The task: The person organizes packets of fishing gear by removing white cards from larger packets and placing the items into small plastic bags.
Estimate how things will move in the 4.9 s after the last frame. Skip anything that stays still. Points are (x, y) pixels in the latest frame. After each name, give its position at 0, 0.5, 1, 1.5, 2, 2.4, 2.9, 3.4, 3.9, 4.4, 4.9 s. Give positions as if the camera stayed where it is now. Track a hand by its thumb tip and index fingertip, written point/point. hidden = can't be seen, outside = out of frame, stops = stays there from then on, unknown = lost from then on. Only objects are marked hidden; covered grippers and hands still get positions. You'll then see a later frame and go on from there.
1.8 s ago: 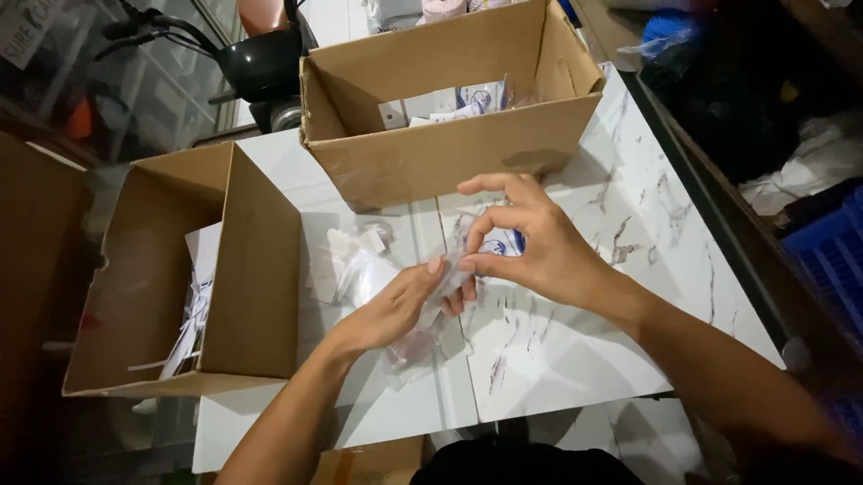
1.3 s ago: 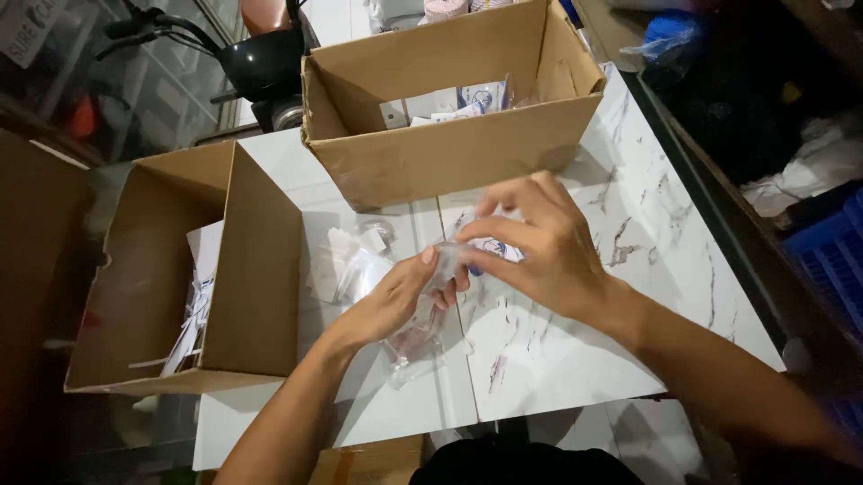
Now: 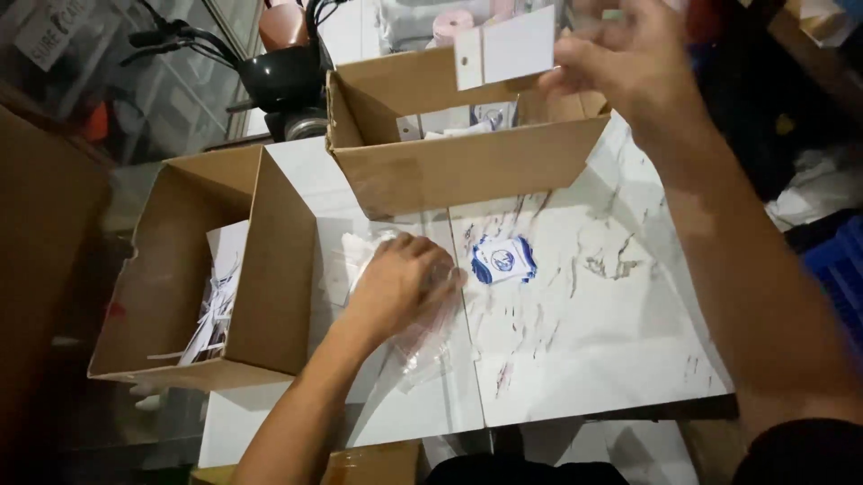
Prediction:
small clear plastic bag with white header: hidden hidden hidden hidden (426, 189) (401, 238) (404, 245) (482, 186) (472, 254) (432, 227) (431, 225)
white card with blue logo: (503, 260) (503, 260) (503, 260) (503, 260) (503, 260) (503, 260) (503, 260) (503, 260) (503, 260) (505, 259) (514, 173)
left hand: (463, 281)/(445, 265) (464, 271)/(446, 273) (381, 232)/(396, 261) (386, 233)/(401, 263) (396, 222)/(407, 252) (406, 222)/(422, 195) (402, 226)/(404, 182) (454, 274)/(456, 243) (464, 266)/(439, 204) (430, 238)/(392, 189) (430, 236)/(389, 187)
right hand: (554, 41)/(564, 4) (508, 80)/(538, 4) (419, 308)/(410, 290) (421, 291)/(408, 274) (435, 210)/(424, 185) (445, 296)/(440, 264) (436, 327)/(442, 296) (515, 217)/(497, 195) (486, 267)/(486, 245) (513, 286)/(507, 245) (528, 183)/(506, 185)

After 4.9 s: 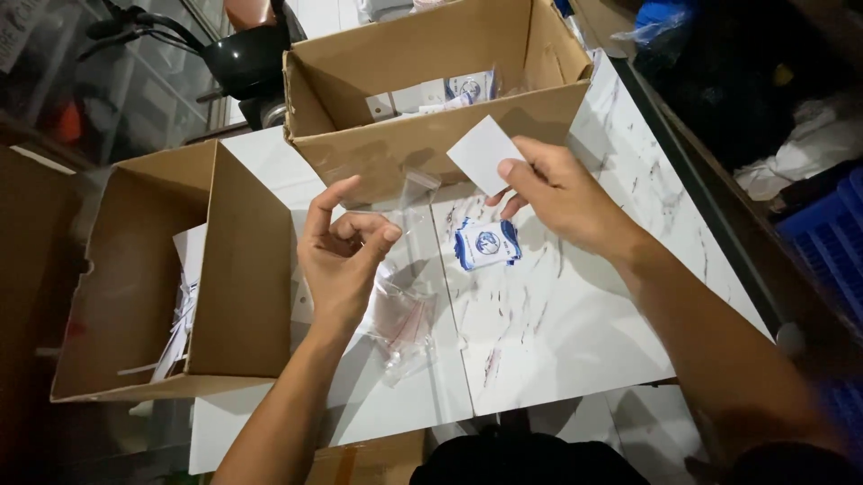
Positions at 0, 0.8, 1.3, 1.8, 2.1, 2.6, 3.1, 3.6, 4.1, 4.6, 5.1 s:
small clear plastic bag with white header: (402, 216) (387, 236) (392, 235) (395, 236) (410, 238) (415, 249) (424, 244) (431, 252) stops
white card with blue logo: (485, 154) (448, 203) (443, 211) (437, 221) (427, 232) (421, 247) (425, 244) (431, 252) stops
left hand: (401, 228)/(354, 177) (423, 238)/(381, 194) (422, 233)/(389, 186) (426, 240)/(400, 193) (427, 245)/(411, 204) (434, 256)/(375, 175) (393, 252)/(444, 215) (416, 256)/(457, 214) (414, 257)/(455, 218) (420, 257)/(451, 213) (422, 259)/(452, 209)
right hand: (500, 164)/(478, 167) (475, 183)/(459, 164) (471, 196)/(453, 178) (461, 204)/(444, 192) (451, 221)/(442, 220) (456, 230)/(441, 240) (439, 246)/(440, 226) (440, 243)/(438, 242) (440, 235)/(439, 241) (439, 242)/(443, 254) (439, 253)/(445, 263)

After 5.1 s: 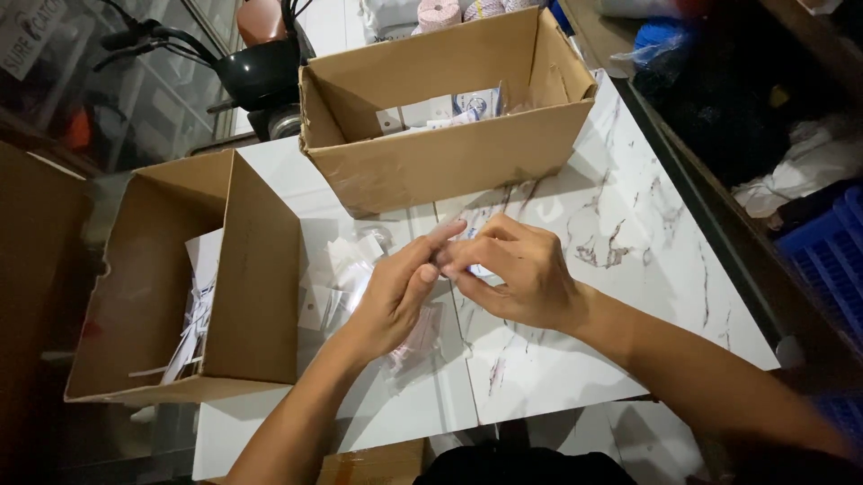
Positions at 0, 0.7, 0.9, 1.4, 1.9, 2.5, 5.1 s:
small clear plastic bag with white header: (444, 260) (439, 236) (462, 181) (424, 76) hidden hidden hidden
white card with blue logo: (444, 260) (446, 236) (478, 182) (436, 73) hidden hidden hidden
left hand: (432, 265)/(461, 218) (438, 257)/(438, 226) (416, 234)/(396, 191) (380, 221)/(382, 194) (318, 221)/(333, 202) (335, 218)/(352, 201) (141, 153)/(90, 98)
right hand: (448, 260)/(455, 269) (462, 227)/(463, 217) (510, 172)/(500, 169) (448, 49)/(436, 38) (413, 216)/(417, 210) (415, 302)/(415, 293) (417, 331)/(399, 331)

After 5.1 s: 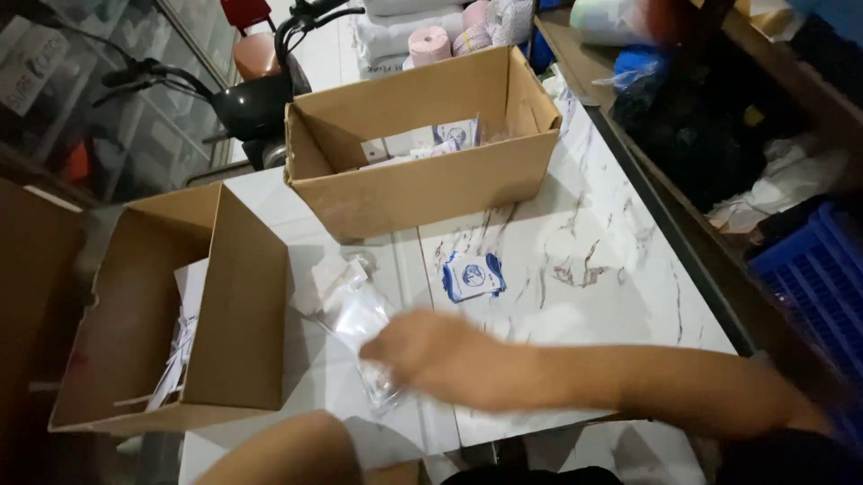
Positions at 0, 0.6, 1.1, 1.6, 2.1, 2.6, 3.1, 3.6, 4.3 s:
small clear plastic bag with white header: hidden (401, 238) (447, 257) (444, 216) (427, 206) (433, 205) (441, 212) stops
white card with blue logo: (473, 275) (473, 275) (473, 275) (473, 275) (473, 275) (473, 275) (473, 275) (473, 275) (464, 248)
left hand: (114, 207)/(69, 157) (405, 238)/(402, 238) (436, 263)/(393, 189) (422, 211)/(414, 149) (411, 213)/(406, 158) (419, 217)/(421, 169) (418, 235)/(429, 189) stops
right hand: (394, 362)/(376, 362) (438, 282)/(432, 213) (461, 256)/(458, 240) (470, 305)/(466, 261) (474, 318)/(464, 264) (469, 310)/(459, 275) (465, 322)/(454, 267) (468, 310)/(456, 267) (474, 242)/(483, 260)

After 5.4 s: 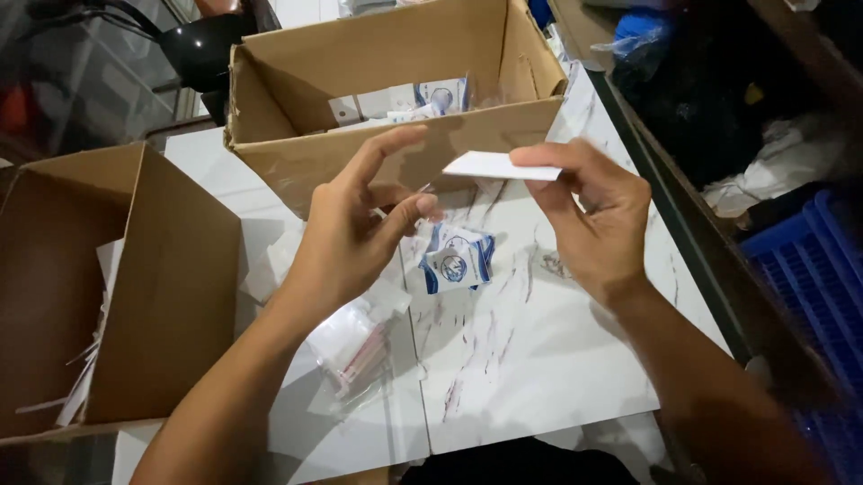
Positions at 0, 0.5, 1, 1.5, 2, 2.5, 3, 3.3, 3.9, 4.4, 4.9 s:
small clear plastic bag with white header: (423, 193) (413, 183) (413, 195) (418, 196) (423, 207) (441, 206) (450, 214) (446, 219) (448, 217) (460, 223) (469, 225)
white card with blue logo: (499, 166) (496, 148) (473, 191) (466, 200) (463, 209) (446, 218) (441, 228) (435, 232) (438, 231) (446, 236) (452, 242)
left hand: (433, 196)/(426, 140) (428, 185)/(416, 126) (438, 201)/(416, 127) (443, 204)/(424, 133) (446, 217)/(438, 147) (458, 218)/(442, 154) (461, 241)/(453, 160) (451, 239)/(480, 246) (433, 210)/(481, 253) (445, 216)/(483, 215) (466, 260)/(474, 163)
right hand: (530, 172)/(519, 157) (521, 171)/(532, 135) (513, 173)/(512, 140) (507, 178)/(500, 157) (510, 177)/(522, 169) (490, 197)/(499, 191) (482, 207)/(483, 204) (476, 211)/(469, 207) (444, 232)/(454, 219) (440, 246)/(449, 251) (472, 224)/(496, 188)

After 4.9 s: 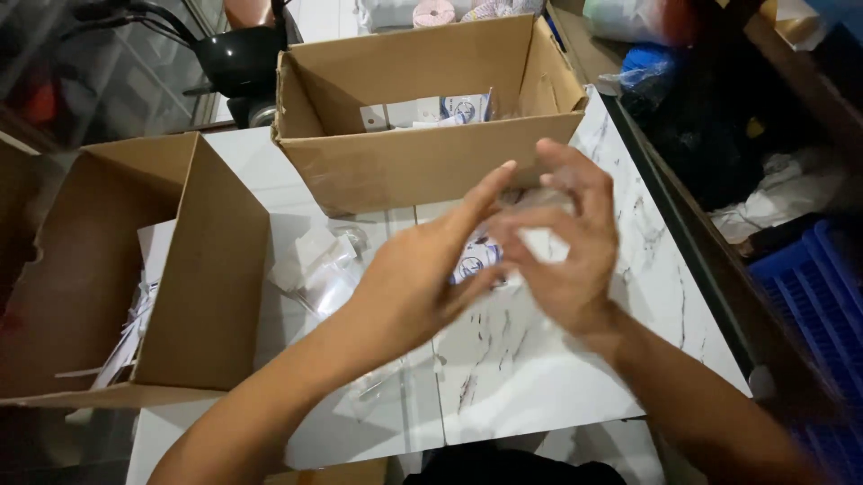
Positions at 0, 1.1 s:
left hand: (492, 258)/(506, 170) (272, 119)/(255, 30)
right hand: (497, 227)/(522, 194) (394, 226)/(395, 220)

